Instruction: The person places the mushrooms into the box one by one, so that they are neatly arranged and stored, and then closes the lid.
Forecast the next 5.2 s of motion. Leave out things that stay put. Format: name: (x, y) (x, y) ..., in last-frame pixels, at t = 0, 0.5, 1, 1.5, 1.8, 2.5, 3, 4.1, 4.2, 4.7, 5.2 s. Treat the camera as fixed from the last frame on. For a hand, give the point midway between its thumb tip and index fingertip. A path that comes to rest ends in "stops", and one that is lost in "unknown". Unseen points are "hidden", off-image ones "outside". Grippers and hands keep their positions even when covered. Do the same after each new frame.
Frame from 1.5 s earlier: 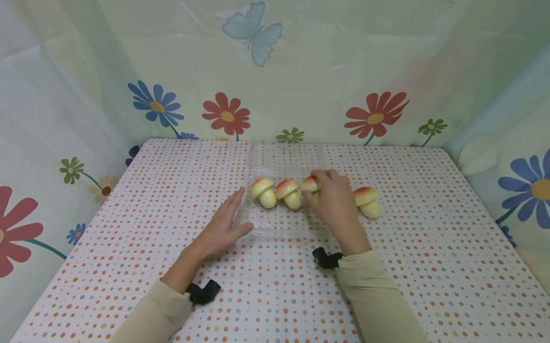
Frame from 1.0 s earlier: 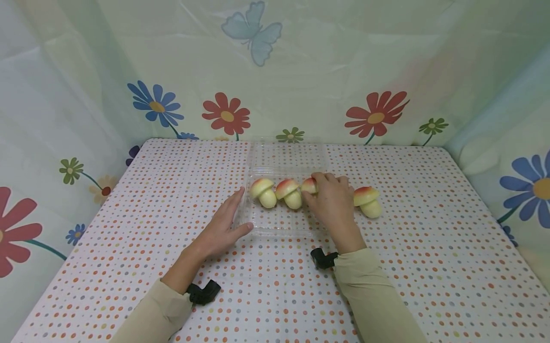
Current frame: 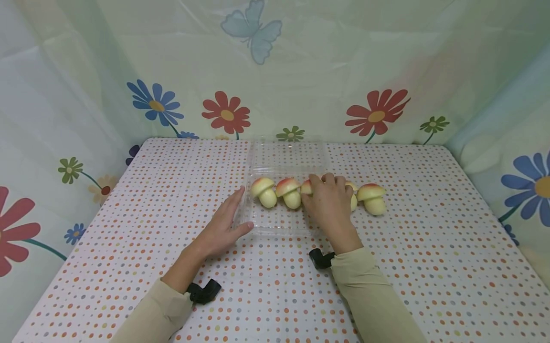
right hand: (319, 186) (322, 184) (334, 178) (348, 174) (358, 172) (376, 172) (384, 179) (380, 188) (381, 188) (387, 186) (391, 179)

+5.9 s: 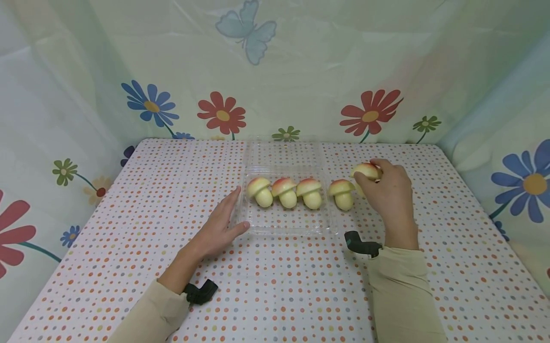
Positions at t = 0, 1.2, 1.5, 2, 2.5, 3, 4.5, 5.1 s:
yellow toy mushroom with red cap: (365, 178) (354, 173) (347, 173) (333, 176) (317, 180) (307, 186) (274, 207) (273, 211)
right hand: (378, 167) (366, 162) (359, 162) (343, 165) (328, 171) (315, 177) (282, 202) (280, 209)

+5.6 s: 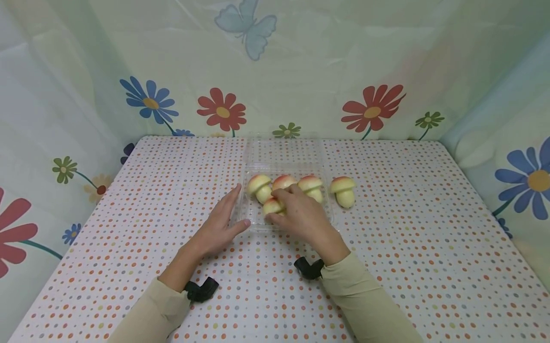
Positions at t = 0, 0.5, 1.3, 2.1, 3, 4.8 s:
right hand: (281, 206) (291, 195) (319, 177) (351, 169) (357, 174) (357, 185)

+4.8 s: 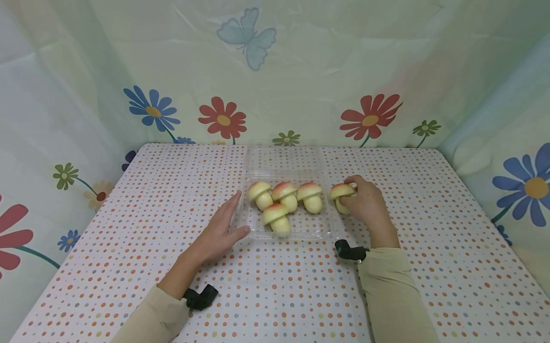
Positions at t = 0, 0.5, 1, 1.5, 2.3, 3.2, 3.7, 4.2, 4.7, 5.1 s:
yellow toy mushroom with red cap: (343, 197) (346, 193) (348, 188) (349, 183) (346, 181) (333, 186) (325, 190) (318, 198) (312, 210) (309, 213)
right hand: (355, 191) (360, 186) (363, 182) (364, 177) (359, 176) (345, 181) (335, 184) (329, 194) (322, 206) (319, 208)

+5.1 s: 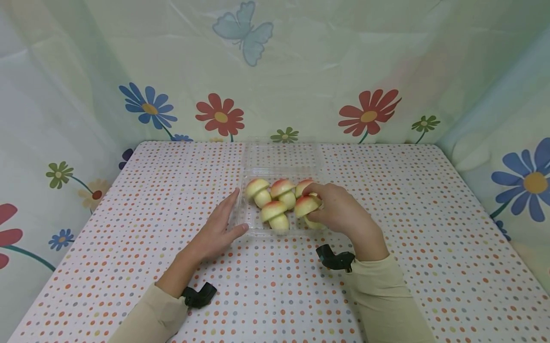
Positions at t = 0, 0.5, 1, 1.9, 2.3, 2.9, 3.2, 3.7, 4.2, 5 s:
right hand: (318, 205) (317, 207) (315, 212) (311, 212) (310, 212) (310, 209) (308, 204) (312, 184) (320, 175) (326, 171)

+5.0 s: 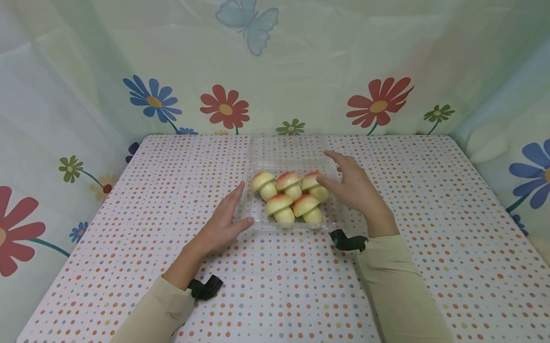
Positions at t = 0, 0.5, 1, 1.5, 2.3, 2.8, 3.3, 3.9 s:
right hand: (333, 164) (342, 165) (346, 165) (343, 164) (339, 165) (340, 164) stops

